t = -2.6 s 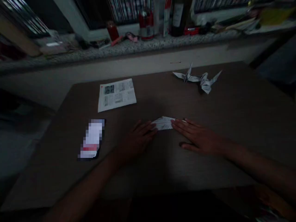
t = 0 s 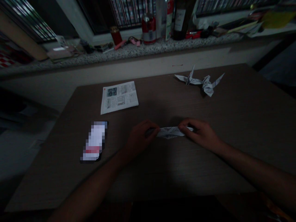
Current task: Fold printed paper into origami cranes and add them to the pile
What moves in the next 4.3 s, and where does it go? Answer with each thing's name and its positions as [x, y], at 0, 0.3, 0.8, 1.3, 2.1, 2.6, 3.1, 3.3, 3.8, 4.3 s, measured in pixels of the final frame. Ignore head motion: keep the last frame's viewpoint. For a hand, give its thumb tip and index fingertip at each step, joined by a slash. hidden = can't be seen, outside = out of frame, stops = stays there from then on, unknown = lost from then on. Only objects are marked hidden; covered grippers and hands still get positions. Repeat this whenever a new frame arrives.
partly folded newsprint crane: [169, 132] [169, 132] [170, 128] [169, 127] [166, 128] [165, 125] [166, 125] [166, 125] [163, 126] [163, 128]
left hand: [158, 129]/[158, 130] [158, 128]/[158, 127] [161, 139]/[167, 131] [162, 141]/[167, 130] [156, 132]/[159, 124] [159, 139]/[163, 131] [162, 141]/[164, 128] [161, 139]/[164, 126] [157, 133]/[161, 124] [156, 136]/[160, 131]
right hand: [180, 127]/[179, 129] [179, 126]/[178, 128] [180, 122]/[180, 125] [176, 133]/[170, 126] [176, 129]/[173, 128] [174, 120]/[173, 122] [172, 124]/[169, 120] [172, 126]/[166, 122] [171, 137]/[164, 133] [169, 135]/[165, 133]

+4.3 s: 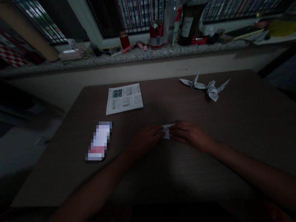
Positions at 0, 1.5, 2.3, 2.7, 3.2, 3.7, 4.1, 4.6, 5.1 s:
left hand: [160, 138]/[164, 133] [163, 134]/[165, 132] [161, 138]/[165, 133] [161, 139]/[166, 133] [161, 140]/[166, 133] [153, 142]/[162, 134] [160, 145]/[166, 133] [160, 144]/[166, 133] [162, 142]/[167, 134]
right hand: [173, 138]/[169, 135] [172, 135]/[169, 132] [175, 138]/[167, 134] [175, 137]/[167, 133] [174, 142]/[167, 133] [175, 140]/[167, 134] [177, 142]/[167, 134] [185, 140]/[177, 131] [179, 140]/[169, 130]

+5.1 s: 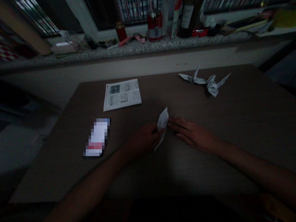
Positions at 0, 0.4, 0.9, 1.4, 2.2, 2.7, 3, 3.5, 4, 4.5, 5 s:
left hand: [161, 138]/[166, 130] [161, 140]/[167, 133] [162, 144]/[168, 135] [163, 147]/[168, 136] [163, 146]/[166, 136] [160, 141]/[163, 130] [158, 140]/[162, 130] [159, 140]/[163, 131] [159, 137]/[164, 129] [160, 134]/[163, 128] [160, 133]/[163, 128]
right hand: [177, 136]/[167, 126] [175, 131]/[165, 124] [172, 127]/[165, 123] [167, 118]/[169, 119] [170, 118]/[167, 115] [170, 132]/[162, 127] [170, 134]/[163, 129] [170, 133]/[162, 126] [170, 131]/[162, 127] stops

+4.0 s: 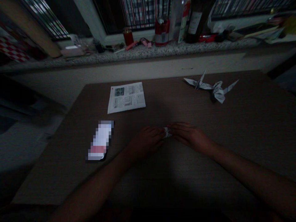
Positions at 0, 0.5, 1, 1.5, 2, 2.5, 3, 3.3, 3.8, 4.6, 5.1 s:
partly folded newsprint crane: [166, 132] [167, 132] [167, 132] [167, 132] [168, 135] [169, 134] [169, 135] stops
left hand: [163, 142]/[168, 134] [163, 139]/[167, 133] [163, 138]/[167, 133] [164, 137]/[166, 133] [162, 134]/[166, 129] [162, 134]/[162, 133] [163, 135]/[163, 133] [164, 134]/[164, 134] [165, 136]/[165, 133] [168, 138]/[167, 138] [164, 136]/[163, 137]
right hand: [175, 137]/[166, 132] [174, 136]/[167, 133] [173, 136]/[168, 133] [173, 136]/[168, 134] [172, 136]/[167, 129] [173, 134]/[171, 133] [172, 134]/[172, 134] [172, 135]/[171, 134] [173, 135]/[174, 135] [171, 136]/[172, 137] [176, 134]/[175, 135]

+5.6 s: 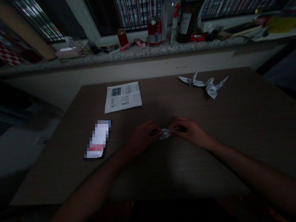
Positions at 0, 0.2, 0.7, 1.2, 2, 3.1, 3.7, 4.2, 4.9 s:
partly folded newsprint crane: [165, 133] [166, 133] [166, 131] [166, 128] [168, 129] [167, 129] [166, 129] [166, 128] [168, 126]
left hand: [162, 133]/[160, 133] [163, 133]/[162, 132] [160, 132]/[161, 131] [156, 128]/[157, 127] [163, 137]/[165, 130] [161, 130]/[162, 127] [160, 131]/[163, 128] [162, 134]/[165, 130] [162, 135]/[166, 130]
right hand: [170, 132]/[169, 131] [171, 129]/[172, 130] [172, 131]/[170, 127] [175, 125]/[174, 126] [175, 127]/[172, 127] [170, 126]/[169, 126] [171, 129]/[170, 128] [173, 135]/[169, 133] [177, 130]/[171, 124]

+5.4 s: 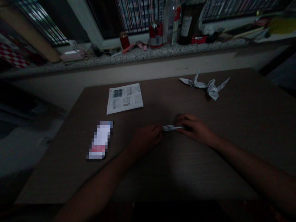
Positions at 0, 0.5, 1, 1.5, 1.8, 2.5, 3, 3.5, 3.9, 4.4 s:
partly folded newsprint crane: [169, 128] [169, 133] [167, 141] [168, 141] [167, 142] [167, 143] stops
left hand: [160, 134]/[163, 130] [168, 132]/[167, 131] [172, 131]/[172, 132] [172, 132]/[170, 134] [174, 131]/[172, 133] [172, 132]/[169, 135] stops
right hand: [178, 130]/[175, 128] [176, 127]/[176, 126] [175, 127]/[176, 130] [175, 127]/[175, 130] [175, 127]/[174, 131] [183, 117]/[178, 130] [178, 125]/[178, 126] [178, 123]/[179, 127] [180, 121]/[177, 127] [175, 126]/[178, 134]

